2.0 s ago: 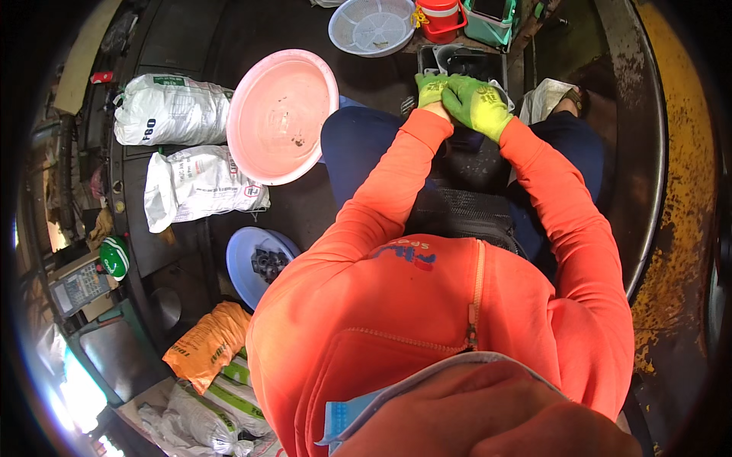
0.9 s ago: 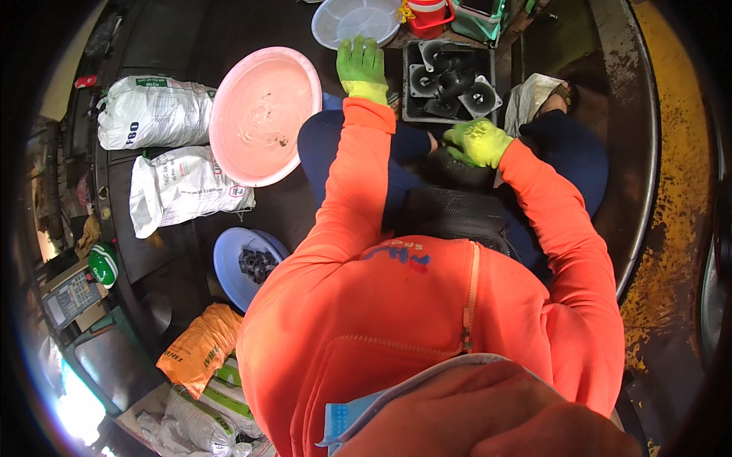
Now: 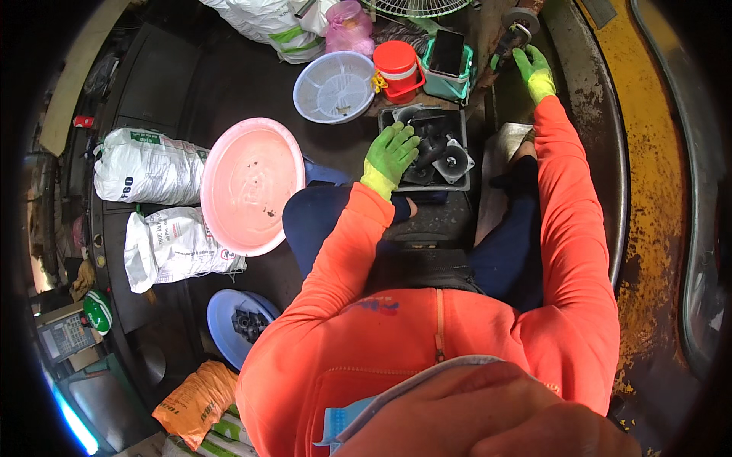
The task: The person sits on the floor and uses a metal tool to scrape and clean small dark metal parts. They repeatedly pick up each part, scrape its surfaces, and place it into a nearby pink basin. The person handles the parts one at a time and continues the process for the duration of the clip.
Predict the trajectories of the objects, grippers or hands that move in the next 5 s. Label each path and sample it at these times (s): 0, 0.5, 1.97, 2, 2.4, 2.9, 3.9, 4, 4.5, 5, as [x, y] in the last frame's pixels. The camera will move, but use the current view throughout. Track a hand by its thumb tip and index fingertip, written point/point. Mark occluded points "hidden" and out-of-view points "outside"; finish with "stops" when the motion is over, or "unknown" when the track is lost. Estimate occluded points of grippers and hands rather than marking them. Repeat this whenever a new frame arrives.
bent metal scraping tool: hidden [544, 42] [441, 158] [441, 159] [413, 173] [413, 180] [416, 169] [415, 185] [414, 181] [414, 187]
black square-flanged horn part: [397, 153] [397, 153] [393, 160] [388, 160] [394, 171] [397, 171] stops
left hand: [385, 131]/[401, 125] [345, 122]/[359, 113] [372, 155]/[376, 152] [365, 157]/[369, 154] [378, 161]/[378, 171] [410, 180]/[397, 158] [415, 178]/[399, 157] [416, 179]/[395, 150] [416, 179]/[400, 157] [415, 179]/[399, 157]
right hand: [513, 50]/[516, 47] [541, 67]/[544, 62] [451, 178]/[447, 176] [450, 178]/[446, 177] [428, 190]/[426, 184] [424, 193]/[425, 193] [426, 193]/[430, 191] [423, 198]/[431, 198] stops

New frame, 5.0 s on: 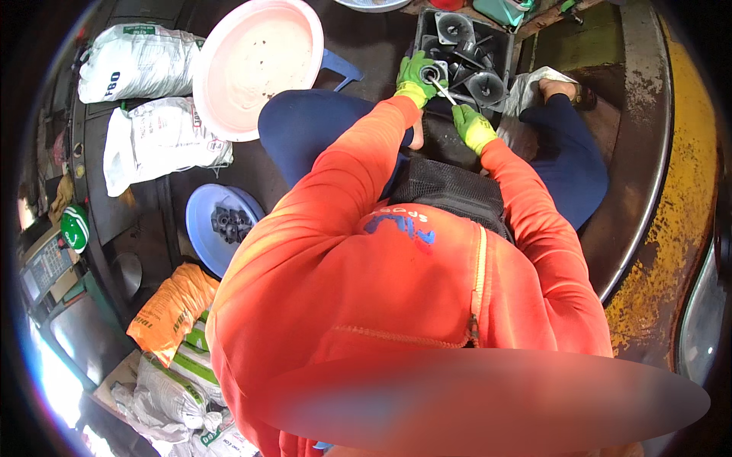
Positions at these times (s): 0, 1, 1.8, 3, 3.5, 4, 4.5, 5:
bent metal scraping tool: [444, 93] [444, 89] [501, 90] [431, 52] [434, 76] [417, 60] [394, 51] [462, 36]
black square-flanged horn part: [430, 74] [431, 75] outside outside stops
left hand: [442, 86]/[430, 61] [444, 90]/[429, 64] outside [435, 16]/[458, 29] [448, 29]/[465, 41] [420, 31]/[435, 35] [384, 13]/[411, 11] outside/[485, 9]
right hand: [452, 106]/[458, 110] [455, 106]/[456, 108] [499, 119]/[489, 119] [627, 383]/[633, 404] [655, 408]/[664, 394] unknown

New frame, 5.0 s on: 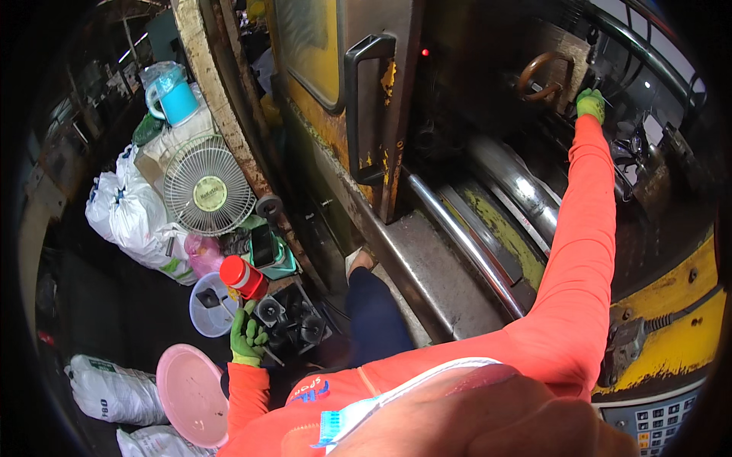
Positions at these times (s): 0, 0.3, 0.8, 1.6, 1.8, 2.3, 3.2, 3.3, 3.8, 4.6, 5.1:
bent metal scraping tool: [254, 331] [258, 341] [255, 243] [210, 404] [184, 394] [271, 342] [282, 357] [279, 357] [292, 360] [292, 362] [307, 367]
black horn part with sprue: [597, 80] [610, 97] [316, 177] [224, 404] stops
yellow sliding machine door with window: [320, 63] [320, 63] [320, 63] [318, 79] [313, 93] [289, 181] [317, 269] [322, 283] stops
left hand: [237, 311]/[250, 303] [250, 316]/[263, 312] [271, 262]/[289, 241] [218, 405]/[219, 406] [193, 388]/[193, 383] [257, 330]/[262, 318] [286, 352]/[291, 344] [285, 353]/[290, 347] [292, 356]/[300, 352] stops
right hand: [586, 91]/[589, 94] [605, 99]/[605, 102] [359, 184]/[316, 184] [366, 93]/[359, 95] [390, 118]/[381, 115] [385, 197]/[402, 173] [512, 281]/[533, 269] [536, 282]/[569, 278] [547, 223]/[574, 211] [544, 227]/[567, 213] [547, 239]/[560, 223]

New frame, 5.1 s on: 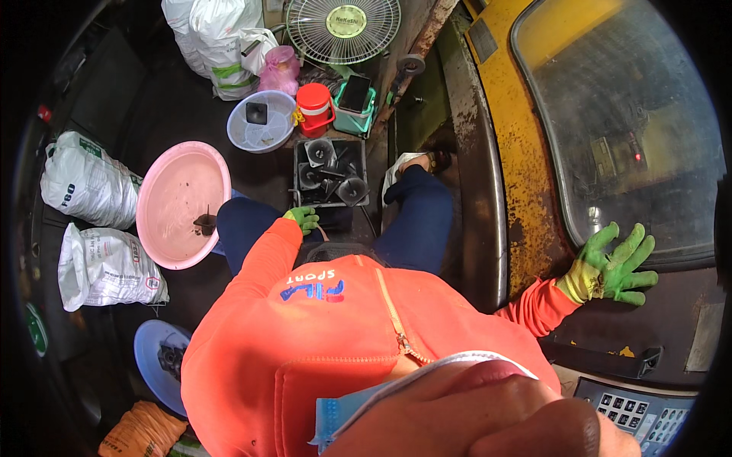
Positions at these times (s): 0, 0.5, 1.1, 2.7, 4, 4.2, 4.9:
bent metal scraping tool: [317, 225] [316, 225] [319, 229] [384, 166] [321, 185] [320, 200] [322, 202]
black square-flanged horn part: [352, 191] [352, 191] [352, 191] [330, 160] [311, 192] stops
left hand: [309, 207]/[315, 211] [309, 208]/[314, 212] [314, 207]/[318, 212] [310, 169]/[313, 166] [319, 197]/[309, 182] [318, 198]/[309, 183] [320, 199]/[305, 178]
right hand: [624, 231]/[639, 226] [625, 233]/[638, 229] [624, 229]/[640, 230] [378, 185]/[370, 186] [334, 206]/[337, 206] [330, 210]/[337, 212] [333, 212]/[339, 213]

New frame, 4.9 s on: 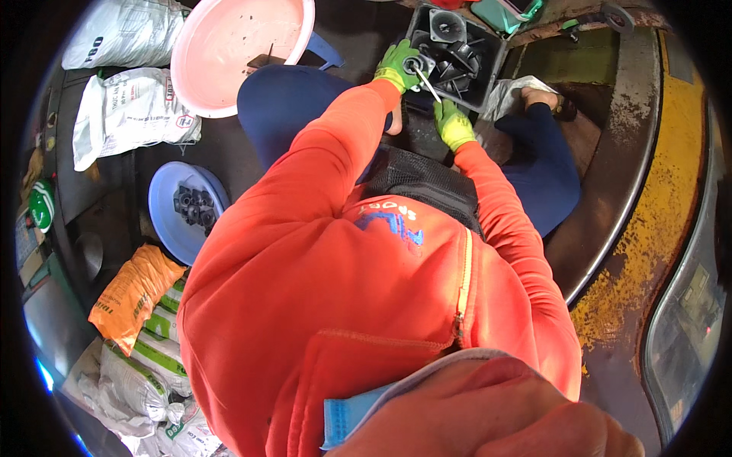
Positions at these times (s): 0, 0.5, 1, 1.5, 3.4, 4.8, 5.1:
bent metal scraping tool: [428, 83] [431, 89] [431, 86] [433, 88] [510, 88] [436, 73] [424, 83]
black square-flanged horn part: [447, 26] [447, 26] [447, 26] [447, 26] [456, 34] [411, 66] [412, 66]
left hand: [423, 77]/[413, 47] [424, 80]/[418, 56] [423, 82]/[417, 57] [422, 83]/[418, 56] [469, 62]/[456, 34] [420, 79]/[409, 52] [421, 80]/[408, 49]
right hand: [437, 102]/[442, 105] [440, 106]/[443, 108] [439, 107]/[442, 110] [439, 106]/[444, 111] [496, 117]/[485, 119] [437, 99]/[438, 100] [432, 101]/[433, 102]

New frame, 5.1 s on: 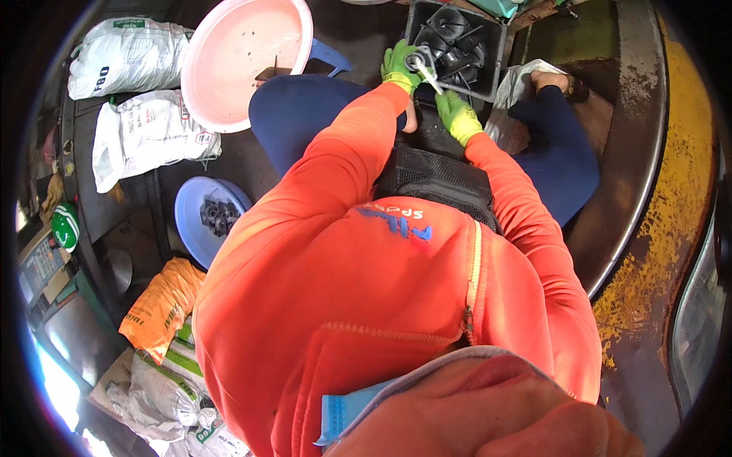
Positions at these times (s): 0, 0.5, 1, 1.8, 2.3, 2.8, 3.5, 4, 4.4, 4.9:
bent metal scraping tool: [430, 78] [433, 82] [430, 85] [553, 74] [526, 73] [517, 72] [513, 69] [443, 65] stops
black square-flanged horn part: [416, 63] [418, 64] [418, 64] outside outside outside outside hidden hidden hidden
black square-flanged horn part: hidden hidden hidden [428, 47] [428, 47] [428, 47] [468, 44] [422, 64] stops
left hand: [428, 76]/[411, 46] [430, 75]/[414, 52] [430, 79]/[412, 49] [411, 3]/outside [461, 62]/[457, 62] [466, 77]/[458, 73] [473, 66]/[475, 43] [427, 73]/[417, 53] stops
right hand: [440, 95]/[441, 96] [444, 99]/[446, 104] [438, 104]/[438, 108] [539, 107]/[521, 103] [523, 101]/[503, 99] [515, 100]/[496, 99] [511, 95]/[494, 95] [451, 95]/[449, 95] [446, 95]/[449, 99] [442, 95]/[445, 98]

